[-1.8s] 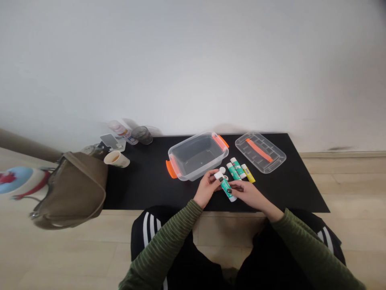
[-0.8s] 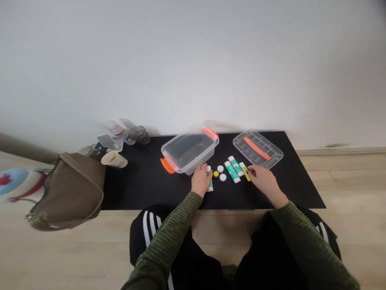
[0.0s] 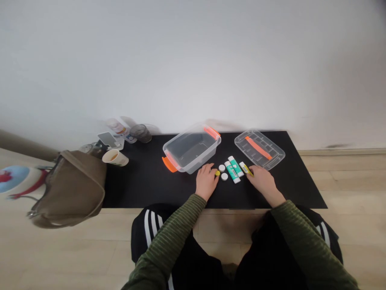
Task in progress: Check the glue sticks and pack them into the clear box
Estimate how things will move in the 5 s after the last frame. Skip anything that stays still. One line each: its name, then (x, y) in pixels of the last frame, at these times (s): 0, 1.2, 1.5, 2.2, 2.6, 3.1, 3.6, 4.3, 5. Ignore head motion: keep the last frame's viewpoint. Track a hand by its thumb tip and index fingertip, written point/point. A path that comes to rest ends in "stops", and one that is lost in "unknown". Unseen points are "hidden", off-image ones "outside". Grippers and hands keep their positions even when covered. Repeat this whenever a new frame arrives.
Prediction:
yellow glue stick: (246, 169) (231, 174) (230, 175) (229, 176) (228, 177) (223, 178) (216, 182) (212, 184) (212, 184)
left hand: (217, 176)/(218, 172) (216, 169)/(219, 165) (217, 171)/(218, 166) (220, 173)/(221, 169) (221, 175)/(221, 170) (222, 177)/(220, 169) (213, 176)/(215, 169) (220, 179)/(221, 174) (224, 181)/(225, 176)
right hand: (248, 174)/(249, 171) (235, 180)/(232, 174) (236, 181)/(232, 175) (237, 181)/(232, 175) (235, 182)/(231, 176) (229, 185)/(226, 179) (220, 191)/(220, 191) (240, 170)/(238, 168) (240, 170)/(240, 166)

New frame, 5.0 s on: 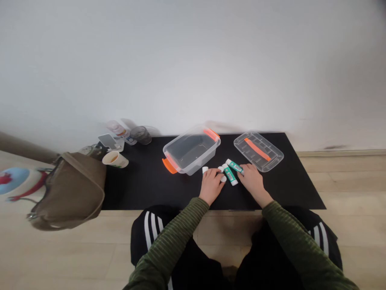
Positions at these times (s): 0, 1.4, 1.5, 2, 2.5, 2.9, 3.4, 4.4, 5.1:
green and white glue stick: (235, 167) (227, 175) (227, 175) (226, 176) (225, 179) (222, 180) (223, 184) (222, 182) (220, 184)
green and white glue stick: (230, 175) (230, 175) (230, 175) (230, 175) (230, 175) (230, 175) (230, 175) (230, 175) (236, 167)
white glue stick cap: (223, 179) (213, 168) (213, 168) (215, 170) (215, 171) (215, 171) (217, 172) hidden hidden
left hand: (224, 182)/(225, 177) (213, 169)/(211, 166) (213, 170)/(212, 166) (214, 170)/(213, 167) (214, 171)/(215, 167) (215, 172)/(216, 167) (216, 172)/(218, 168) (224, 172)/(226, 165) (222, 171)/(224, 165)
right hand: (240, 171)/(239, 168) (234, 180)/(231, 174) (234, 180)/(231, 173) (234, 182)/(230, 175) (230, 186)/(229, 179) (229, 188)/(227, 182) (229, 187)/(226, 187) (222, 185)/(225, 185) (238, 172)/(239, 168)

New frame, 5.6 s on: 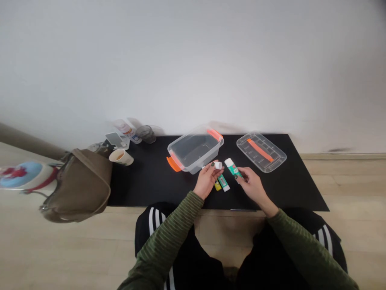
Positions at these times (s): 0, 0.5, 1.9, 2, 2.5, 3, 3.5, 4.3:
green and white glue stick: (234, 170) (232, 175) (230, 180) (228, 182) (228, 181) (231, 143) (197, 154) (194, 155)
white glue stick cap: (218, 165) (219, 166) (222, 174) (222, 176) (226, 169) (237, 133) (194, 147) (191, 147)
clear box with orange latches: (195, 151) (195, 151) (195, 151) (195, 151) (196, 150) (203, 148) (210, 146) (211, 149)
left hand: (215, 164)/(218, 162) (217, 166)/(218, 162) (222, 175)/(223, 169) (225, 178)/(225, 170) (180, 156)/(171, 147) unknown
right hand: (237, 176)/(235, 170) (236, 180)/(233, 173) (234, 187)/(231, 180) (231, 189)/(229, 183) (232, 184)/(230, 180) (233, 150)/(234, 144) (198, 155)/(201, 153) (225, 172)/(223, 170)

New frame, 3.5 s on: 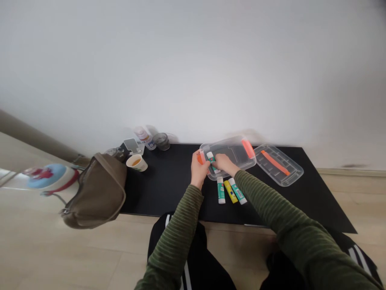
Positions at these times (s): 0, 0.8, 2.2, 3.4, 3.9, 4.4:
green and white glue stick: (221, 190) (221, 190) (221, 190) (221, 190) (219, 191) (223, 201)
green and white glue stick: (238, 192) (238, 192) (227, 158) (220, 164) stops
white glue stick cap: (232, 181) (232, 181) (224, 149) (217, 156) stops
right hand: (213, 164)/(216, 162) (244, 183)/(241, 181) (229, 164)/(229, 162) (230, 192)/(227, 189) (217, 193)/(222, 192) (223, 205)/(224, 203)

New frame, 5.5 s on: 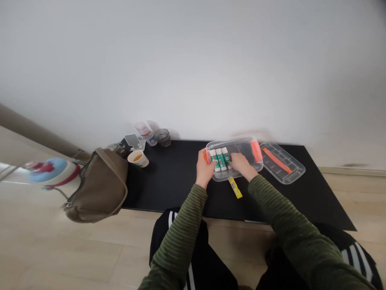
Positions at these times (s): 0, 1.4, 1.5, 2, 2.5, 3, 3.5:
green and white glue stick: (227, 159) (243, 178) stops
yellow glue stick: (235, 188) (234, 187) (233, 189) (246, 161) (247, 172) (247, 175) (253, 179)
yellow glue stick cap: (232, 180) (228, 181) (227, 183) (241, 154) (244, 165) (244, 167) (249, 173)
clear box with orange latches: (233, 158) (235, 159) (235, 159) (236, 161) (246, 172) stops
left hand: (214, 164)/(209, 150) (214, 164)/(210, 150) (214, 164)/(210, 150) (215, 165)/(212, 151) (222, 173)/(221, 159) stops
right hand: (230, 162)/(230, 160) (235, 191)/(235, 187) (236, 193)/(234, 189) (247, 167)/(246, 163) (248, 173)/(248, 172) (247, 177)/(247, 177) (287, 169)/(286, 168)

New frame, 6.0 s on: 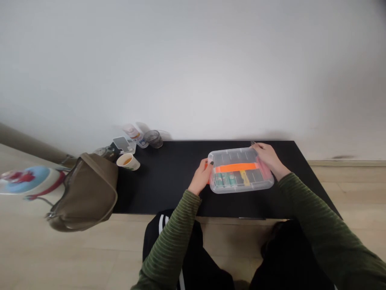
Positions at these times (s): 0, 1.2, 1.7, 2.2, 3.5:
right hand: (253, 145)/(250, 150) (261, 167)/(263, 158) (261, 167)/(265, 156) (262, 167)/(265, 156) (246, 225)/(246, 225)

